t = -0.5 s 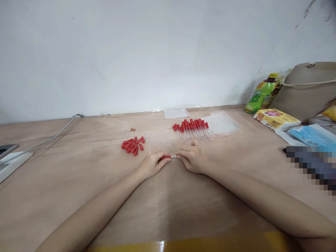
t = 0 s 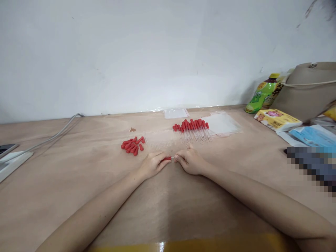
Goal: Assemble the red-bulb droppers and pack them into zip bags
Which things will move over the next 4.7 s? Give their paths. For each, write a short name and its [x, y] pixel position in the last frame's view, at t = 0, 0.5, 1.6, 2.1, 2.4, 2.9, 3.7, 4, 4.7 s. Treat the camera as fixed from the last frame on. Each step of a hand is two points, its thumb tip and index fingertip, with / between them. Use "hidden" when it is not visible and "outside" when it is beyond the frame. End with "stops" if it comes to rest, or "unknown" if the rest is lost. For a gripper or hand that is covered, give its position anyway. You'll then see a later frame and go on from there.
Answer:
red rubber bulb: [167, 159] [176, 130] hidden hidden hidden hidden hidden hidden hidden
clear glass dropper tube: [176, 158] [181, 137] hidden hidden hidden hidden hidden hidden hidden
red rubber bulb: hidden hidden hidden [165, 157] [163, 152] [165, 153] [166, 157] [166, 158] [178, 127]
clear glass dropper tube: hidden hidden hidden [186, 143] [178, 151] [176, 154] [176, 157] [175, 158] hidden
left hand: [170, 160]/[172, 159] [146, 146]/[141, 145] [141, 144]/[141, 147] [165, 159]/[168, 152] [167, 153]/[168, 153] [168, 156]/[169, 155] [170, 160]/[170, 158] [169, 160]/[170, 159] [160, 152]/[160, 152]
right hand: [176, 157]/[176, 163] [179, 136]/[181, 143] [176, 137]/[176, 137] [189, 146]/[184, 143] [183, 154]/[180, 153] [181, 156]/[176, 154] [179, 157]/[179, 159] [177, 157]/[178, 164] [178, 130]/[181, 135]

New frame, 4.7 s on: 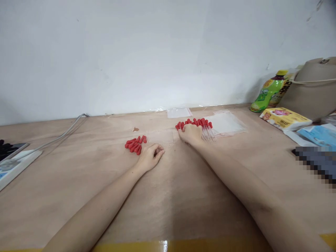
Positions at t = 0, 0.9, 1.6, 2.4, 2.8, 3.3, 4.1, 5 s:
red rubber bulb: hidden hidden [166, 154] [168, 152] [169, 156] [169, 158] [173, 135] [174, 128]
clear glass dropper tube: hidden hidden [185, 142] [180, 153] [180, 155] [179, 157] [179, 141] hidden
left hand: [164, 151]/[163, 151] [148, 140]/[143, 143] [163, 157]/[164, 155] [170, 155]/[171, 154] [171, 158]/[173, 157] [172, 160]/[174, 158] [152, 143]/[149, 139] [142, 139]/[137, 140]
right hand: [181, 129]/[184, 134] [173, 135]/[177, 138] [191, 145]/[186, 142] [186, 155]/[180, 153] [184, 155]/[179, 156] [183, 156]/[179, 157] [180, 143]/[182, 147] [181, 136]/[180, 138]

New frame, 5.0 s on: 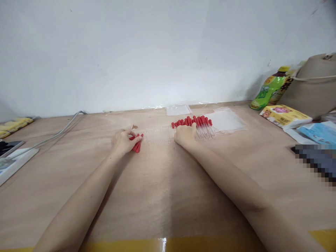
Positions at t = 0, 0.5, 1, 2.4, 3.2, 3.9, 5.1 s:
red rubber bulb: hidden hidden [138, 138] [165, 147] [168, 155] [167, 148] [170, 149]
clear glass dropper tube: hidden [182, 132] [187, 140] [178, 149] [179, 154] [178, 148] [177, 148]
left hand: [141, 136]/[135, 137] [143, 138]/[139, 138] [142, 137]/[141, 142] [169, 150]/[171, 147] [172, 157]/[174, 158] [171, 151]/[172, 147] [170, 151]/[173, 146]
right hand: [180, 134]/[179, 136] [183, 133]/[186, 136] [188, 141]/[192, 144] [182, 154]/[180, 151] [181, 154]/[178, 155] [183, 148]/[180, 148] [181, 150]/[175, 148]

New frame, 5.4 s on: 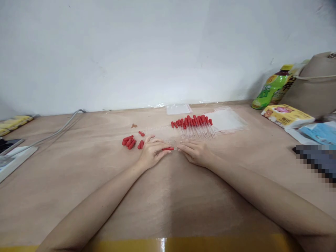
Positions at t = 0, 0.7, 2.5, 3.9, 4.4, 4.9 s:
right hand: [183, 150]/[177, 149] [179, 151]/[176, 152] [168, 133]/[170, 133] [188, 149]/[183, 147] [185, 150]/[179, 146] [187, 152]/[176, 150]

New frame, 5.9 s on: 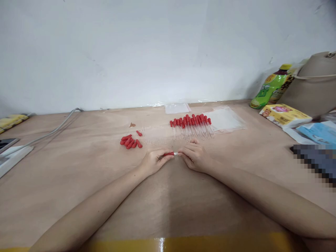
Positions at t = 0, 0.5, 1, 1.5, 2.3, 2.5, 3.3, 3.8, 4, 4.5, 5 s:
red rubber bulb: [169, 154] [175, 130] hidden hidden hidden hidden hidden hidden hidden hidden hidden
clear glass dropper tube: [178, 154] [183, 136] hidden hidden hidden hidden hidden hidden hidden hidden hidden
red rubber bulb: [139, 133] [139, 133] [139, 133] [139, 134] [159, 141] [164, 146] [165, 147] [167, 154] [166, 152] [163, 152] [166, 142]
clear glass dropper tube: hidden hidden hidden hidden [178, 132] [180, 142] [175, 149] [177, 154] [175, 153] [172, 152] [175, 145]
left hand: [173, 156]/[175, 153] [167, 151]/[167, 143] [168, 152]/[168, 151] [139, 130]/[136, 132] [159, 142]/[158, 144] [165, 149]/[167, 145] [167, 149]/[170, 148] [169, 155]/[172, 155] [168, 154]/[170, 154] [166, 153]/[168, 152] [162, 149]/[162, 140]
right hand: [180, 153]/[179, 155] [184, 137]/[184, 140] [182, 124]/[185, 127] [165, 131]/[169, 133] [178, 134]/[177, 132] [185, 145]/[180, 142] [180, 152]/[176, 151] [181, 152]/[176, 154] [179, 151]/[174, 152] [173, 151]/[173, 154] [178, 146]/[175, 148]

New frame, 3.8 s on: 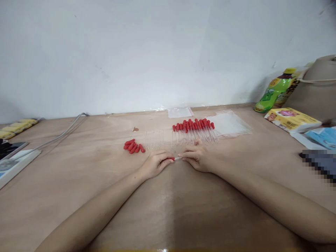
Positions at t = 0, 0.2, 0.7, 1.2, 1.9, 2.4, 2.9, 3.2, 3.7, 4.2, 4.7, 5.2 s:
red rubber bulb: [171, 159] [170, 158] [167, 157] [169, 147] hidden hidden hidden hidden hidden hidden hidden hidden
clear glass dropper tube: [180, 159] [178, 158] [175, 157] [179, 150] hidden hidden hidden hidden hidden hidden hidden hidden
clear glass dropper tube: hidden hidden hidden hidden hidden hidden [172, 132] [196, 144] [191, 145] [180, 153] [179, 155] [180, 159]
left hand: [173, 160]/[175, 160] [172, 159]/[174, 159] [170, 159]/[172, 156] [165, 153]/[165, 145] [165, 154]/[166, 153] [155, 148]/[147, 144] [142, 146]/[137, 150] [145, 147]/[139, 152] [169, 157]/[165, 158] [169, 153]/[171, 153] [170, 155]/[172, 154] [173, 160]/[175, 160]
right hand: [184, 157]/[180, 159] [183, 156]/[178, 157] [176, 156]/[176, 159] [181, 151]/[178, 153] [181, 128]/[184, 133] [170, 136]/[175, 138] [175, 135]/[178, 136] [196, 145]/[199, 147] [196, 148]/[191, 146] [185, 155]/[183, 155] [183, 157]/[179, 156] [184, 157]/[180, 159]

